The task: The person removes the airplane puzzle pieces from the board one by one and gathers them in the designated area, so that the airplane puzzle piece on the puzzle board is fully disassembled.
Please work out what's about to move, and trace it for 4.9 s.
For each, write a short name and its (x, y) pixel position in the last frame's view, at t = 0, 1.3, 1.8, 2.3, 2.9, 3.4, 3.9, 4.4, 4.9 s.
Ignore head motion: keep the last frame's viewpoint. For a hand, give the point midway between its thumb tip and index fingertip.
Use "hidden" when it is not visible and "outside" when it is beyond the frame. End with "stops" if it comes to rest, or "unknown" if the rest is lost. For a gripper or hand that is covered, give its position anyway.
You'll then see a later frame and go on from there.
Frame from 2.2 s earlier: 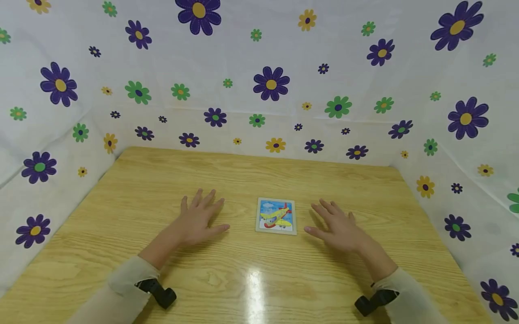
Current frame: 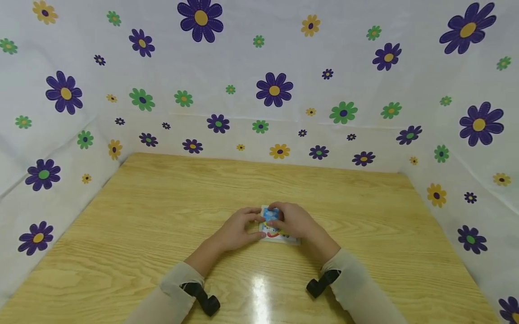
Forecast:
blue cloud puzzle piece: (270, 214) (269, 215) (269, 214) (270, 214) (296, 212) (306, 213) stops
right hand: (269, 214) (266, 215) (265, 215) (269, 211) (300, 206) (306, 211) (302, 205) (276, 212) (273, 214)

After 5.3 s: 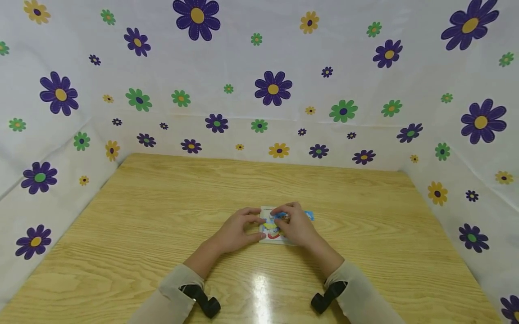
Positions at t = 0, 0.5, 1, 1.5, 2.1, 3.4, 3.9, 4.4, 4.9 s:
blue sky puzzle piece: (281, 215) (277, 217) (285, 217) (298, 215) (320, 212) hidden (327, 217) stops
right hand: (274, 216) (279, 213) (290, 212) (303, 210) (318, 210) (300, 209) (286, 215) (284, 217) (287, 212)

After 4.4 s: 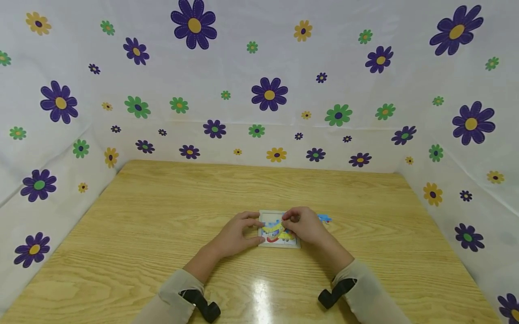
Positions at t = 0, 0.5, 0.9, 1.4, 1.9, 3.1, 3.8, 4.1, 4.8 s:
red airplane tail puzzle piece: (289, 218) (290, 216) (293, 216) (308, 210) (325, 213) hidden (345, 222) stops
right hand: (282, 220) (286, 215) (294, 210) (308, 206) (326, 207) (323, 212) (295, 219) (284, 220) (269, 224)

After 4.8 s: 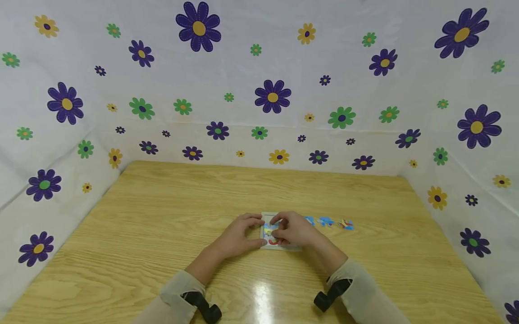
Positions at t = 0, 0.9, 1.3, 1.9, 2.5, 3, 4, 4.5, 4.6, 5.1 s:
yellow and blue wing puzzle piece: (270, 229) (282, 229) (299, 228) (306, 232) (305, 232) hidden hidden hidden hidden hidden
right hand: (272, 226) (288, 225) (302, 224) (306, 227) (305, 226) (298, 226) (279, 226) (282, 223) (285, 222) (292, 219)

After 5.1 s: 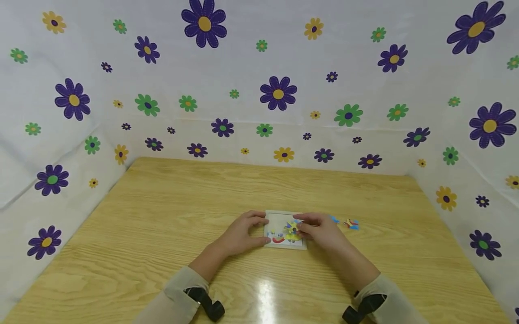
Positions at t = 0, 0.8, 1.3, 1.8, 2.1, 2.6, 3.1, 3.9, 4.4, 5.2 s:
yellow airplane body puzzle piece: (293, 226) (317, 227) (328, 228) (329, 233) (328, 232) hidden hidden hidden hidden hidden
right hand: (297, 218) (320, 221) (331, 224) (330, 230) (329, 229) (317, 227) (301, 229) stops

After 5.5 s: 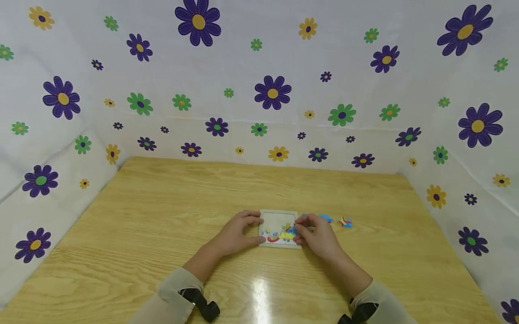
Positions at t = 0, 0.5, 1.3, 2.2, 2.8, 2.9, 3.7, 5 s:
blue and yellow edge puzzle piece: (291, 229) (292, 228) (315, 228) (341, 230) (347, 233) (345, 234) hidden (348, 238)
right hand: (296, 223) (297, 222) (319, 223) (340, 230) (347, 233) (346, 233) (332, 232) (276, 229)

